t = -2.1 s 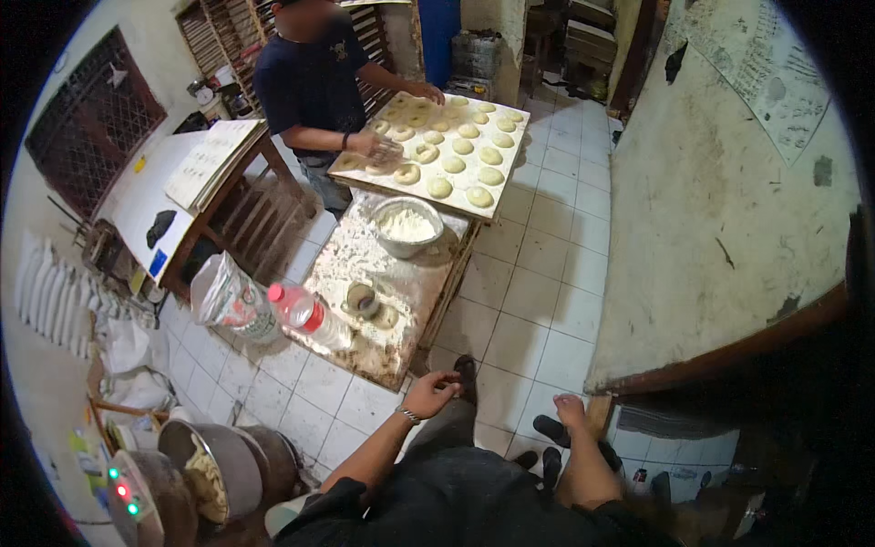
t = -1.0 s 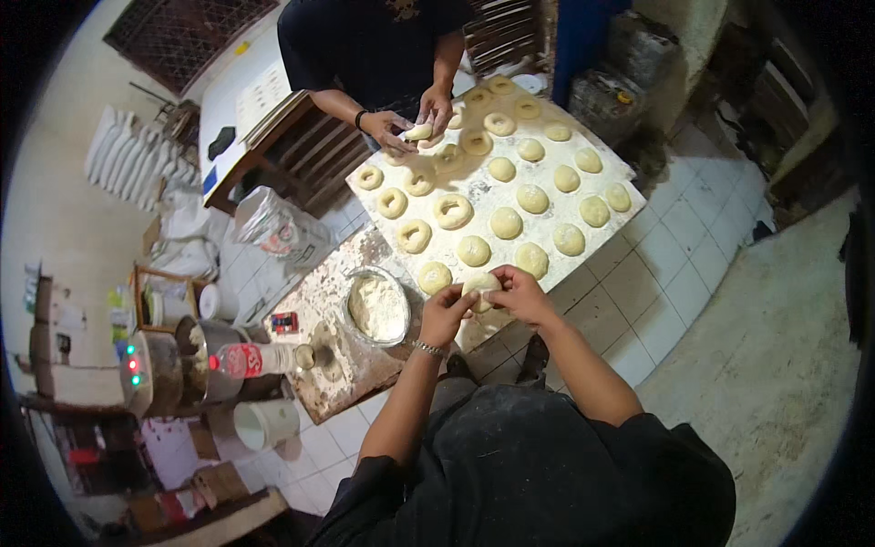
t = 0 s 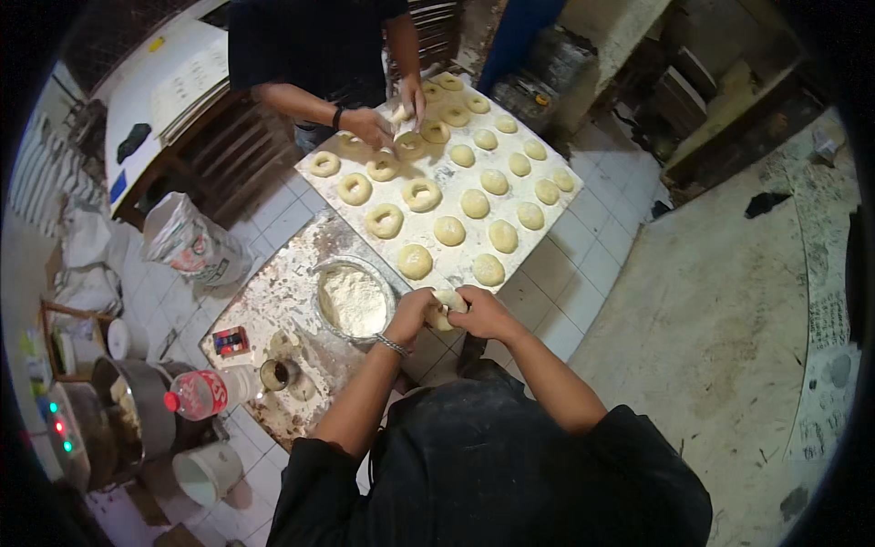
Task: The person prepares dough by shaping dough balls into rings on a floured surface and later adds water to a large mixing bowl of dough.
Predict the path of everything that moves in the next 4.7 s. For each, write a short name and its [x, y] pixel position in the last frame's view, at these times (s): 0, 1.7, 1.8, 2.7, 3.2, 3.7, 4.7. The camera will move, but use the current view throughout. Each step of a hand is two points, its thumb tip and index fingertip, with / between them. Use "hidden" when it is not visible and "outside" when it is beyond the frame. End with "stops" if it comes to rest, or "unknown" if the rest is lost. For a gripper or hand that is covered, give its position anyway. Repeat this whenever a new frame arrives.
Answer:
pale dough piece: [444, 308] [473, 296] [478, 297] [496, 318] [504, 328] [460, 298] hidden
pale dough piece: [488, 269] [488, 269] [488, 269] [488, 269] [488, 269] [488, 269] [494, 252]
left hand: [431, 288]/[443, 301] [449, 278]/[463, 301] [459, 278]/[465, 304] [519, 263]/[518, 292] [466, 308]/[478, 322] [460, 314]/[443, 304] [495, 261]/[483, 254]
right hand: [448, 317]/[450, 305] [467, 262]/[465, 293] [466, 267]/[468, 294] [547, 259]/[526, 283] [484, 315]/[488, 326] [483, 294]/[482, 284] [504, 255]/[492, 245]

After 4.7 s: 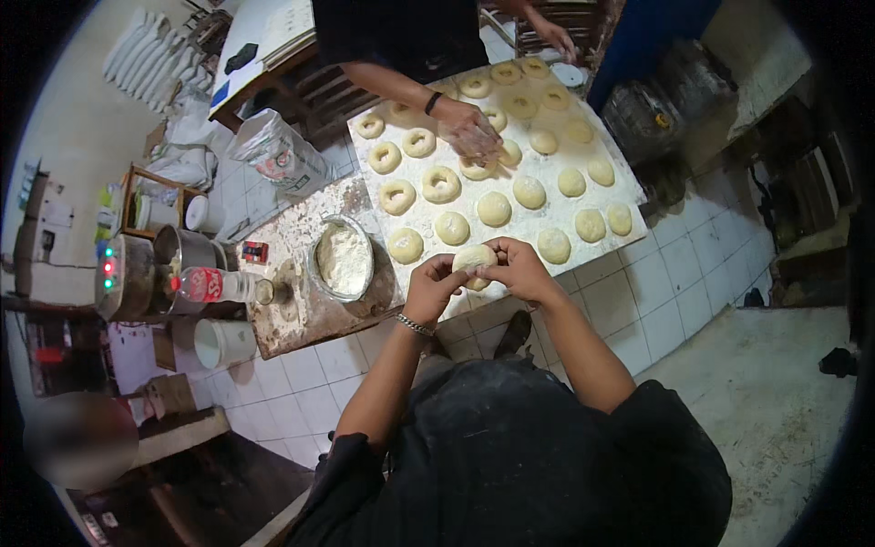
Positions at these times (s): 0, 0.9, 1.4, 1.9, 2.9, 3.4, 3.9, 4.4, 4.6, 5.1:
pale dough piece: [473, 264] [439, 291] [474, 311] [484, 296] [477, 301] [480, 321] [472, 279] stops
pale dough piece: [510, 254] [510, 254] [510, 254] [510, 254] [510, 254] [510, 254] [510, 254] [524, 262] [529, 254] [514, 268]
left hand: [465, 275]/[462, 261] [430, 276]/[440, 290] [456, 270]/[471, 291] [463, 262]/[474, 304] [458, 262]/[476, 306] [464, 320]/[465, 314] [447, 297]/[441, 278] [469, 291]/[465, 274] [472, 302]/[465, 282] [510, 278]/[507, 275]
right hand: [475, 273]/[474, 256] [438, 298]/[447, 285] [484, 281]/[472, 299] [496, 255]/[482, 285] [503, 268]/[482, 295] [491, 327]/[488, 320] [531, 276]/[540, 267] [519, 264]/[525, 253] [526, 259]/[528, 247] [518, 278]/[513, 254]

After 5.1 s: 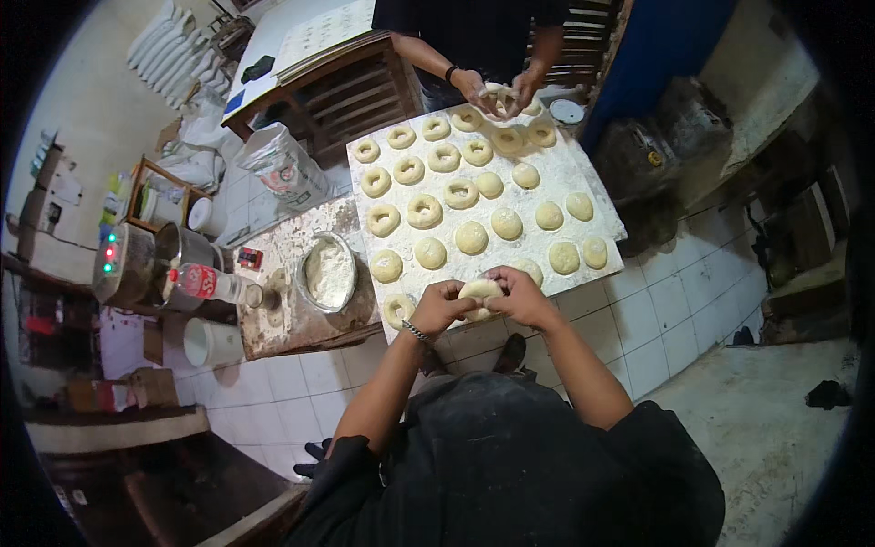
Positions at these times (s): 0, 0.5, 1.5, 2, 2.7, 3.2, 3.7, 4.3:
pale dough piece: [480, 294] [448, 307] [463, 314] [492, 329] [481, 289] stops
pale dough piece: [526, 272] [526, 272] [526, 272] [526, 272] [524, 273] [535, 282] [524, 269] [472, 305]
left hand: [473, 302]/[472, 300] [452, 298]/[452, 308] [457, 295]/[457, 326] [478, 287]/[483, 324] [463, 307]/[448, 286] [486, 299]/[477, 288] [519, 277]/[513, 270] [465, 304]/[466, 304]
right hand: [482, 303]/[479, 280] [459, 313]/[460, 306] [468, 284]/[458, 313] [491, 297]/[491, 315] [523, 288]/[528, 276] [528, 291]/[535, 280] [525, 278]/[521, 258] [477, 309]/[480, 298]

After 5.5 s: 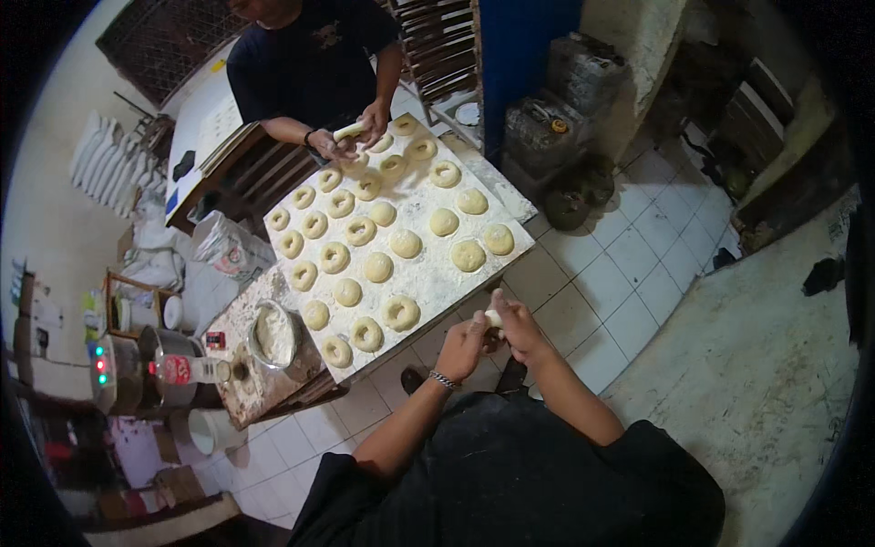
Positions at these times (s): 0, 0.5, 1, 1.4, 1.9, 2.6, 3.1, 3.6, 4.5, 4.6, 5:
pale dough piece: [492, 320] [446, 315] [438, 290] [433, 280] stops
pale dough piece: [468, 254] [468, 254] [468, 254] [468, 254] [467, 249] [447, 273] [465, 276] [491, 274] [481, 284] [481, 287] [477, 262]
left hand: [474, 309]/[482, 338] [443, 302]/[454, 327] [432, 297]/[428, 290] [440, 309]/[435, 293] [433, 287]/[414, 271] [437, 283]/[433, 280] [441, 266]/[448, 281] [478, 250]/[489, 278] [461, 283]/[468, 294] [469, 284]/[468, 285] [453, 272]/[444, 253]
right hand: [485, 299]/[479, 324] [463, 284]/[455, 316] [443, 285]/[445, 278] [487, 258]/[489, 243] [474, 253]/[467, 241] [446, 284]/[444, 274] [462, 276]/[456, 275] [489, 239]/[481, 274] [480, 288]/[474, 282] [491, 285]/[485, 276] [515, 246]/[521, 235]

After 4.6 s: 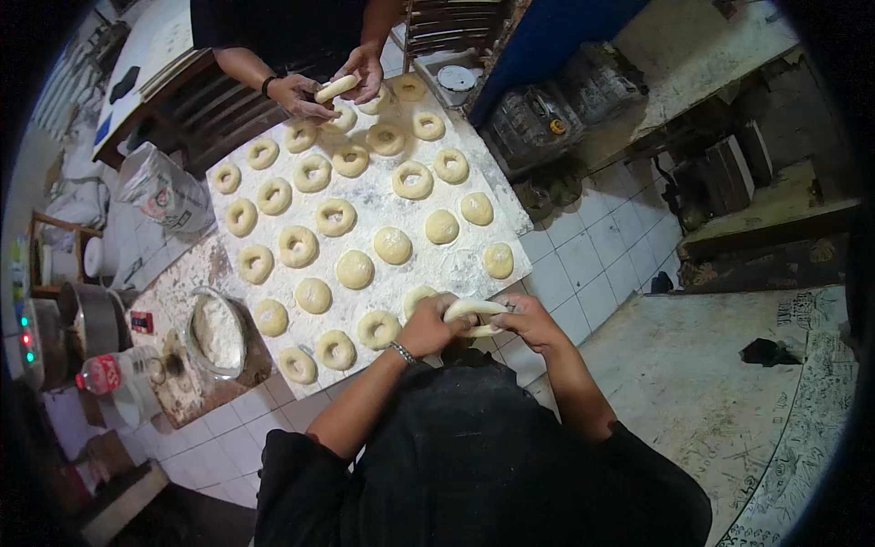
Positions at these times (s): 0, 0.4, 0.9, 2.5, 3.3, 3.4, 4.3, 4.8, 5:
pale dough piece: [474, 316] [466, 281] stops
pale dough piece: [498, 260] [498, 260] [502, 256] [482, 271] [499, 273] [499, 273] [521, 282] [501, 253] [500, 260]
left hand: [467, 317]/[462, 314] [448, 296]/[440, 271] [463, 283]/[446, 267] [455, 231]/[474, 262] [467, 261]/[470, 291] [460, 262]/[471, 290] [508, 289]/[506, 280] [468, 308]/[459, 290] [459, 312]/[452, 294]
right hand: [489, 319]/[481, 305] [511, 270]/[516, 256] [501, 265]/[499, 251] [488, 281]/[488, 269] [501, 254]/[498, 282] [494, 256]/[492, 285] [528, 287]/[520, 273] [505, 261]/[513, 245] [496, 238]/[501, 221]

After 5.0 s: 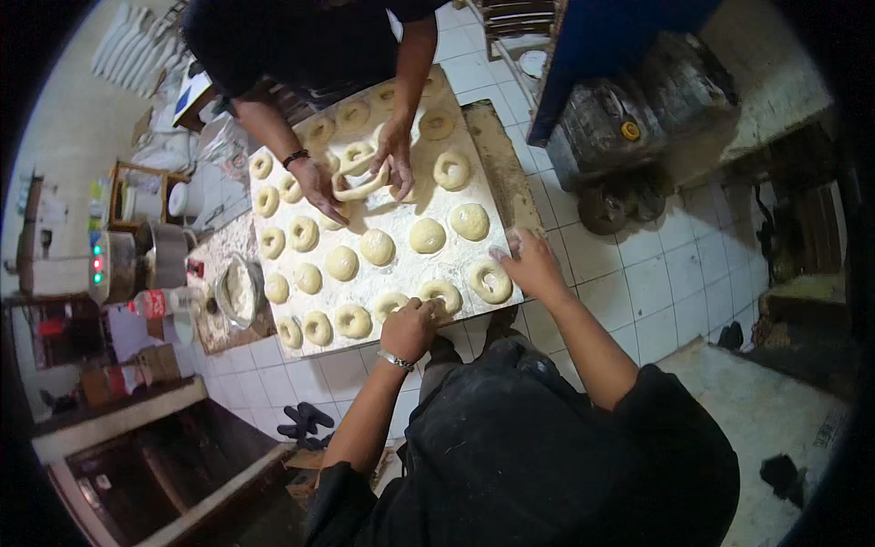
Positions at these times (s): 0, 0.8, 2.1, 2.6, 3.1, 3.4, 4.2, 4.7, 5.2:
pale dough piece: [469, 220] [422, 262] [340, 261] [331, 276] [352, 322] [405, 303] [470, 232] stops
pale dough piece: [427, 235] [427, 235] [427, 235] [427, 235] [427, 235] [427, 235] [427, 235] [413, 248] [356, 300]
left hand: [433, 324]/[431, 305] [406, 280]/[408, 270] [305, 258]/[327, 259] [299, 278]/[327, 290] [323, 299]/[346, 327] [370, 285]/[395, 307] [431, 254]/[421, 249] [406, 252]/[406, 245] [347, 313]/[352, 297]
right hand: [490, 258]/[506, 239] [421, 274]/[429, 244] [311, 239]/[316, 264] [305, 261]/[323, 281] [337, 302]/[359, 329] [391, 297]/[392, 309] [484, 231]/[495, 214] [422, 249]/[429, 231] [356, 311]/[360, 290]

